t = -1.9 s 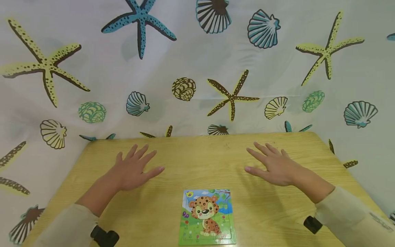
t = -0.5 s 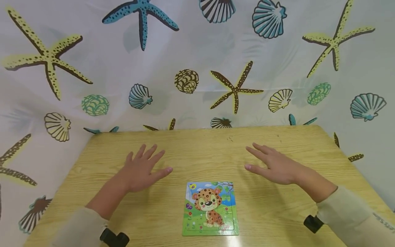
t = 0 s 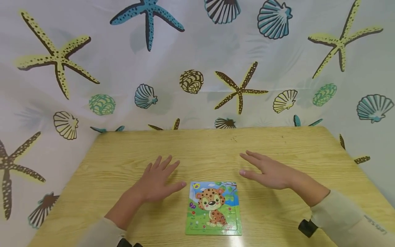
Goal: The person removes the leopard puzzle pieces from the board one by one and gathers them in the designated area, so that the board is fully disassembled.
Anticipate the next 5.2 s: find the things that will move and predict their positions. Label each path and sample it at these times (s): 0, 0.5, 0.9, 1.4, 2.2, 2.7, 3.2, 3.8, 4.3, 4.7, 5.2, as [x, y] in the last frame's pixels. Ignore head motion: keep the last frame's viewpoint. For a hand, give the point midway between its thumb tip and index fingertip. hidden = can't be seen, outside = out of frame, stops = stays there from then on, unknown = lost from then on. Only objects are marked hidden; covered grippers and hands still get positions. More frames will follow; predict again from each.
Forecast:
puzzle piece with sun and leopard ear: [200, 191] [200, 191] [200, 191] [200, 191] [200, 191] [200, 188] [199, 188] [214, 183] [241, 177] [248, 178] [246, 179]
left hand: [174, 166] [187, 184] [189, 191] [191, 191] [190, 188] [191, 188] [189, 189] stops
right hand: [227, 158] [220, 163] [213, 168] [199, 178] [189, 185] [188, 185] [187, 183] [200, 173] [224, 168] [231, 171] [231, 173]

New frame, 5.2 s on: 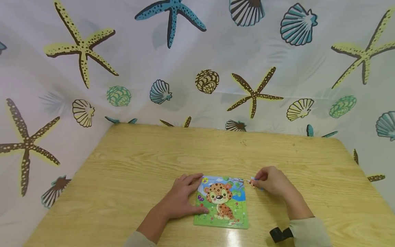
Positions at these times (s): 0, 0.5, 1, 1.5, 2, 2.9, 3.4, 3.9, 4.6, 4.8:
puzzle piece with spotted leopard forehead: [221, 186] [221, 186] [221, 186] [220, 187] [222, 186] [229, 184] [246, 177] [263, 181] [275, 184] [275, 184]
right hand: [239, 176] [217, 175] [202, 180] [202, 181] [204, 178] [215, 173] [230, 169] [246, 173] [256, 176] [256, 175]

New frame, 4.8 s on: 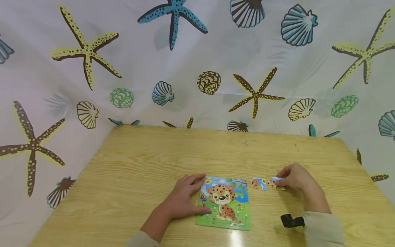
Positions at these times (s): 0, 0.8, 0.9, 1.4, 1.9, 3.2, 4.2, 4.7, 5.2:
puzzle piece with blue sky and green leaves: [239, 189] [239, 189] [239, 189] [239, 189] [239, 189] [237, 189] [238, 187] [242, 185] [254, 182]
right hand: [258, 175] [258, 171] [257, 169] [243, 169] [229, 176] [220, 186] [219, 179] [225, 175] [236, 172]

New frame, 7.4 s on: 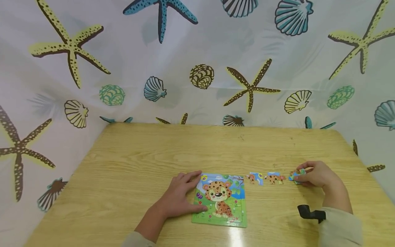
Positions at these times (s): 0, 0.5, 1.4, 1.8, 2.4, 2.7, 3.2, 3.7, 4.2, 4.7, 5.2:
right hand: [275, 169] [275, 170] [261, 157] [251, 157] [233, 164] [221, 170] [204, 182] [200, 184] stops

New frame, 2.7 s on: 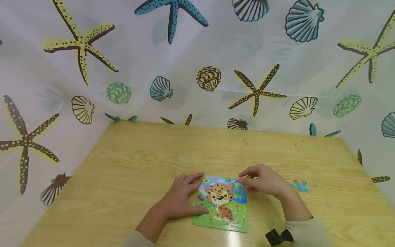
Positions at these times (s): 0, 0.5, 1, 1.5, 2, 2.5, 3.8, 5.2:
puzzle piece with leopard cheek and butterfly: [206, 199] [206, 199] [206, 199] [206, 199] [209, 197] [210, 196] [227, 191] [259, 197]
right hand: [224, 172] [207, 184] [203, 186] [201, 188] [201, 187] [201, 186] [217, 182] [244, 188]

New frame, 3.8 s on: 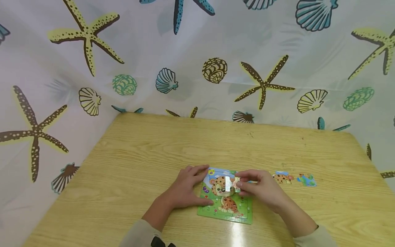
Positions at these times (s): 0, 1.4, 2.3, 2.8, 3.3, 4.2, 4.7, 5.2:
puzzle piece with leopard cheek and butterfly: [232, 184] [264, 191] [265, 189] [263, 189] [266, 189] [270, 190] stops
right hand: [222, 175] [248, 182] [248, 182] [245, 179] [233, 181] [214, 181] stops

